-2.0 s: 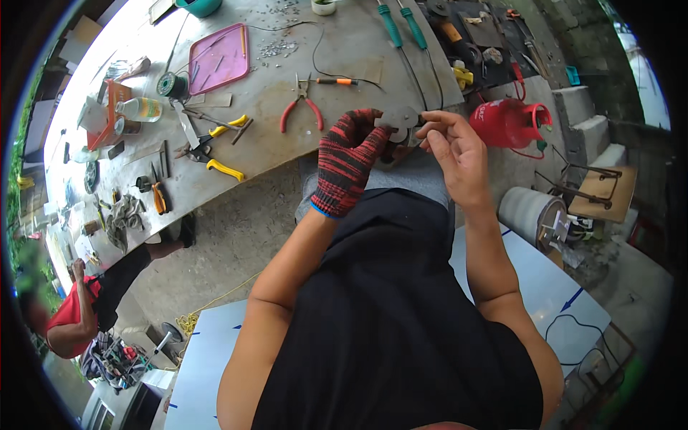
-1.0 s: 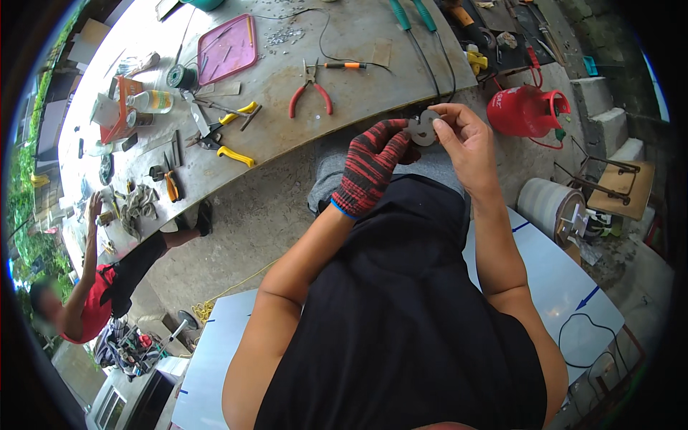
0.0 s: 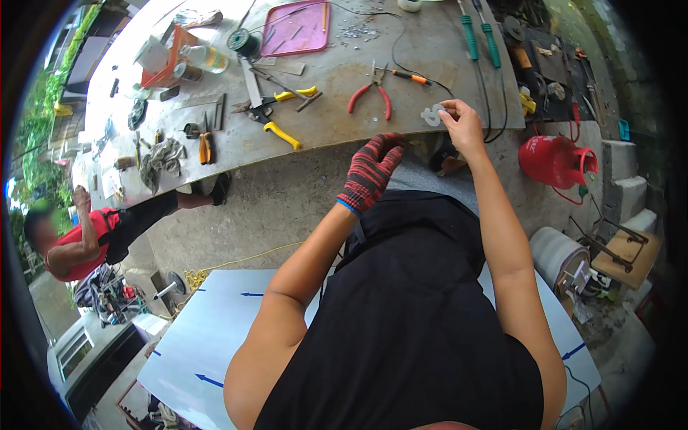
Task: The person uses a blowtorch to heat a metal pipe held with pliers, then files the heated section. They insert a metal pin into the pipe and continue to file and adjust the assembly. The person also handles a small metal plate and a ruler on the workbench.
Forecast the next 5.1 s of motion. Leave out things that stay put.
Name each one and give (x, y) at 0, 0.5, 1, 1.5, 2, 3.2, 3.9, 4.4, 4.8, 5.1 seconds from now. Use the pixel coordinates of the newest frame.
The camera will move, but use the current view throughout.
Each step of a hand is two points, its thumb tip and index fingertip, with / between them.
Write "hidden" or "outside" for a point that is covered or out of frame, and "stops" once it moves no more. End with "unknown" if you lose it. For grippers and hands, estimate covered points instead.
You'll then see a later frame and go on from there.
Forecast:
long shiny metal strip: (251, 83) (251, 83) (251, 83) (251, 83) (251, 83) (232, 94) (433, 157) (430, 151) (431, 151) (424, 150)
left hand: (399, 150)/(399, 138) (357, 138)/(356, 126) (381, 168)/(387, 156) (312, 130)/(309, 121) (233, 115)/(226, 112) (239, 108)/(238, 104) (422, 169)/(422, 163) (424, 170)/(425, 160) (424, 171)/(425, 161) (414, 165)/(416, 154)
right hand: (442, 111)/(442, 107) (443, 106)/(446, 99) (263, 100)/(266, 82) (386, 142)/(382, 133) (462, 168)/(460, 160) (454, 171)/(452, 163) (445, 136)/(441, 136) (434, 128)/(440, 123) (434, 130)/(438, 125) (432, 130)/(437, 128)

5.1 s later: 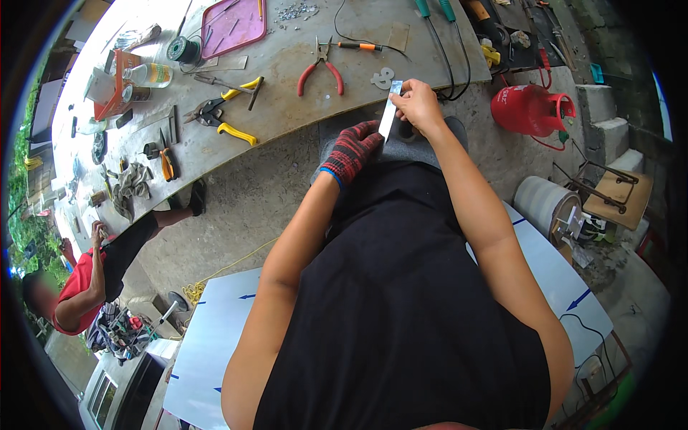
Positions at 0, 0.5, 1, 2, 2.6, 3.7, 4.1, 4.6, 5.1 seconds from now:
long shiny metal strip: (387, 118) (394, 111) (390, 113) (191, 125) (187, 122) stops
short gray metal plate: (209, 63) (209, 63) (209, 63) (209, 63) hidden hidden hidden (180, 59) (371, 80)
left hand: (379, 136)/(379, 124) (379, 137)/(379, 119) (476, 312)/(521, 311) (198, 127)/(183, 127) (223, 59)/(198, 67) (221, 65)/(202, 64) (222, 63)/(206, 63) (167, 68)/(166, 62) (341, 88)/(342, 73)
right hand: (392, 96)/(398, 94) (401, 92)/(405, 90) (400, 84)/(403, 82) (352, 104)/(350, 100) (388, 105)/(385, 103) (385, 121)/(384, 119) (390, 120)/(388, 117) (392, 111)/(389, 107) (393, 82)/(387, 82)

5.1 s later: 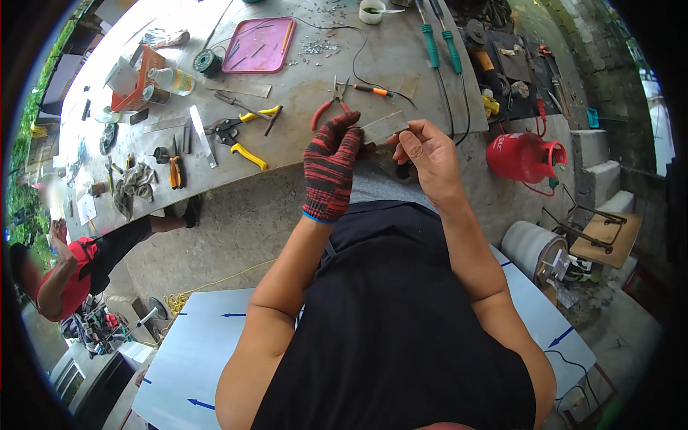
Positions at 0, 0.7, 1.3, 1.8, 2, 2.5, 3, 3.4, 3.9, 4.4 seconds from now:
short gray metal plate: (384, 128) (397, 145) (395, 156) (390, 169) (391, 173) (392, 165) (414, 173) (424, 177) stops
left hand: (356, 131)/(358, 117) (406, 169)/(418, 159) (392, 166)/(406, 151) (391, 155)/(405, 155) (376, 144)/(407, 151) (410, 171)/(425, 172) (416, 192)/(416, 205) (398, 186)/(408, 190) (409, 174)/(414, 187) (413, 186)/(422, 181)
right hand: (403, 133)/(397, 130) (423, 165)/(401, 174) (410, 173)/(409, 167) (403, 185)/(405, 182) (401, 186)/(403, 184) (409, 184)/(409, 181) (415, 171)/(417, 173) (440, 161)/(440, 168) (430, 167)/(434, 178) (439, 165)/(440, 174)

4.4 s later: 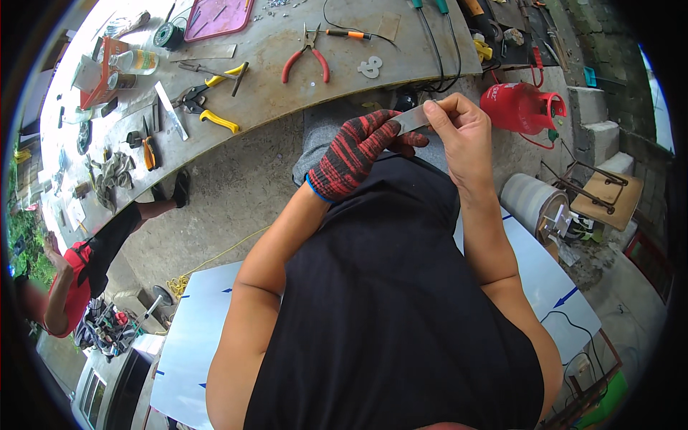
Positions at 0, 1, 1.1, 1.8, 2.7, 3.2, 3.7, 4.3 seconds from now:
short gray metal plate: (410, 120) (398, 116) (396, 115) (361, 80) (362, 83) (361, 84) (376, 95) (390, 107)
left hand: (399, 128)/(409, 124) (388, 120)/(389, 111) (383, 119)/(384, 109) (354, 86)/(350, 77) (354, 88)/(352, 79) (354, 90)/(353, 80) (365, 102)/(364, 90) (385, 116)/(381, 98)
right hand: (427, 104)/(430, 114) (422, 107)/(418, 117) (419, 105)/(413, 114) (413, 120)/(406, 121) (413, 121)/(407, 118) (424, 298)/(417, 318) (440, 109)/(434, 99) (414, 101)/(408, 101)

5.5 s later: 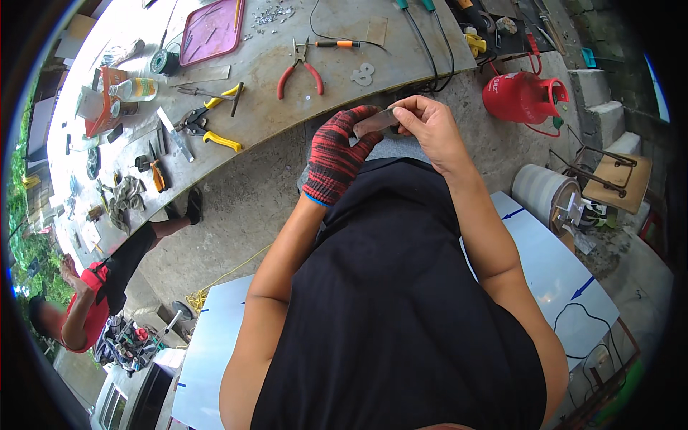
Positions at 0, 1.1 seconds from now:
short gray metal plate: (375, 123) (391, 124)
left hand: (378, 138)/(372, 112) (379, 144)/(378, 125)

